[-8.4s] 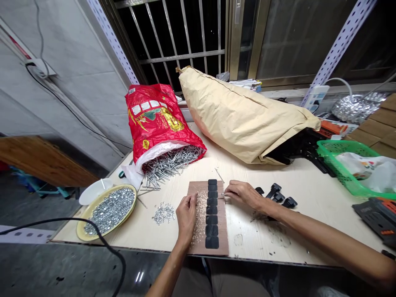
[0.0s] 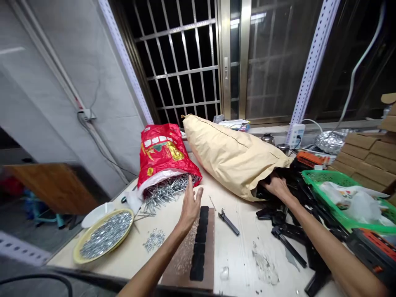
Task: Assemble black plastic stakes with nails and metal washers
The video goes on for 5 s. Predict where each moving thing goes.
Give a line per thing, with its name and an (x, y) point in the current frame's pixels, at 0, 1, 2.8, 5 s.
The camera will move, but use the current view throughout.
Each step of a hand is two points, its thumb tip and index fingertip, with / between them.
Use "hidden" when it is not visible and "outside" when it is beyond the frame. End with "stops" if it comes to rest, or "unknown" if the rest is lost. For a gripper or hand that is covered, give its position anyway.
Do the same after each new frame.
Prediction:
large tan sack: (232, 157) (232, 157) (223, 139) (200, 127)
left hand: (203, 186)/(192, 174) (178, 262)/(162, 244) (183, 117)/(186, 119) unknown
right hand: (262, 180)/(266, 172) (247, 194)/(260, 182) unknown

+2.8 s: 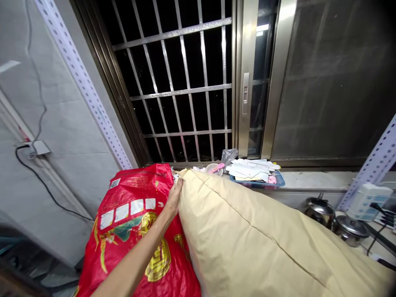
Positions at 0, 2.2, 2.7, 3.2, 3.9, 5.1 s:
large tan sack: (266, 243) (206, 211) (205, 212) (198, 217) (192, 253) outside

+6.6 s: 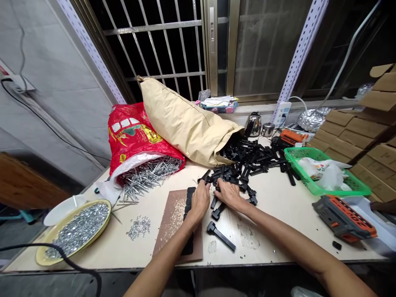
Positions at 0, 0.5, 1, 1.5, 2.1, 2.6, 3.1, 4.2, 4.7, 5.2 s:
bunch of black plastic stakes: hidden (212, 184) (184, 197) (186, 209) (163, 199) (170, 182) (152, 200) (143, 201) (135, 201) (131, 198)
left hand: (210, 186)/(209, 188) (224, 192)/(219, 191) (197, 191)/(199, 187) (196, 206)/(197, 200) (177, 198)/(174, 193) (183, 185)/(181, 183) (165, 200)/(165, 200) (157, 198)/(158, 197) (150, 197)/(152, 196) (144, 193)/(145, 194)
right hand: (217, 191)/(219, 186) (221, 182)/(222, 178) (228, 211)/(225, 210) (211, 210)/(210, 204) (203, 179)/(199, 179) (189, 174)/(189, 175) (188, 177)/(189, 177) (221, 188)/(214, 182) (180, 175)/(179, 175) (167, 178)/(167, 180)

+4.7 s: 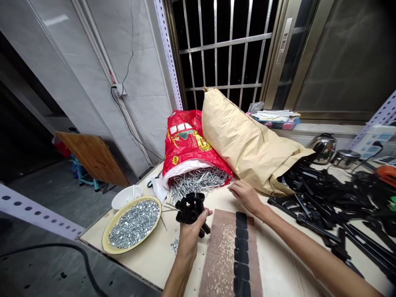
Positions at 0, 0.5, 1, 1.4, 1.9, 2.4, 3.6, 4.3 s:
bunch of black plastic stakes: (192, 210) (188, 204) (182, 207) (196, 208) (198, 209) (200, 210) (198, 204) (185, 206)
small handful of long nails: hidden hidden (214, 183) (205, 189) (207, 180) (205, 188) (203, 191) (198, 177)
left hand: (208, 211)/(206, 209) (201, 204)/(198, 204) (197, 209)/(194, 209) (201, 213)/(197, 204) (211, 214)/(206, 207) (211, 214)/(206, 206) (207, 209)/(203, 201) (197, 209)/(194, 208)
right hand: (232, 190)/(229, 189) (213, 188)/(212, 190) (214, 187)/(211, 185) (204, 195)/(208, 195) (206, 181)/(207, 181) (205, 191)/(202, 189) (206, 196)/(202, 194) (199, 180)/(198, 184)

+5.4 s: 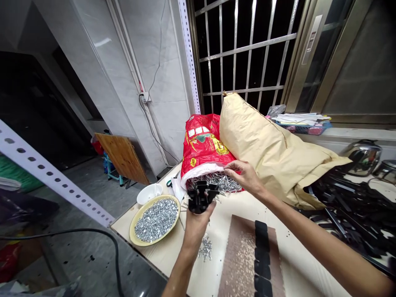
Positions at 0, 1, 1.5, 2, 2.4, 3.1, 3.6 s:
bunch of black plastic stakes: (202, 198) (219, 197) (238, 201) (235, 205) (244, 195) (246, 193) (239, 193)
small handful of long nails: (223, 171) (240, 176) (240, 184) hidden hidden hidden hidden
left hand: (216, 202)/(210, 194) (226, 206)/(222, 200) (244, 215)/(241, 203) (250, 211)/(249, 206) (250, 192)/(245, 186) (250, 188)/(247, 190) (253, 190)/(247, 185)
right hand: (224, 174)/(223, 174) (248, 180)/(242, 182) (247, 190)/(247, 197) (258, 197)/(248, 183) (253, 187)/(245, 189) (246, 193)/(242, 195) (240, 210)/(238, 184)

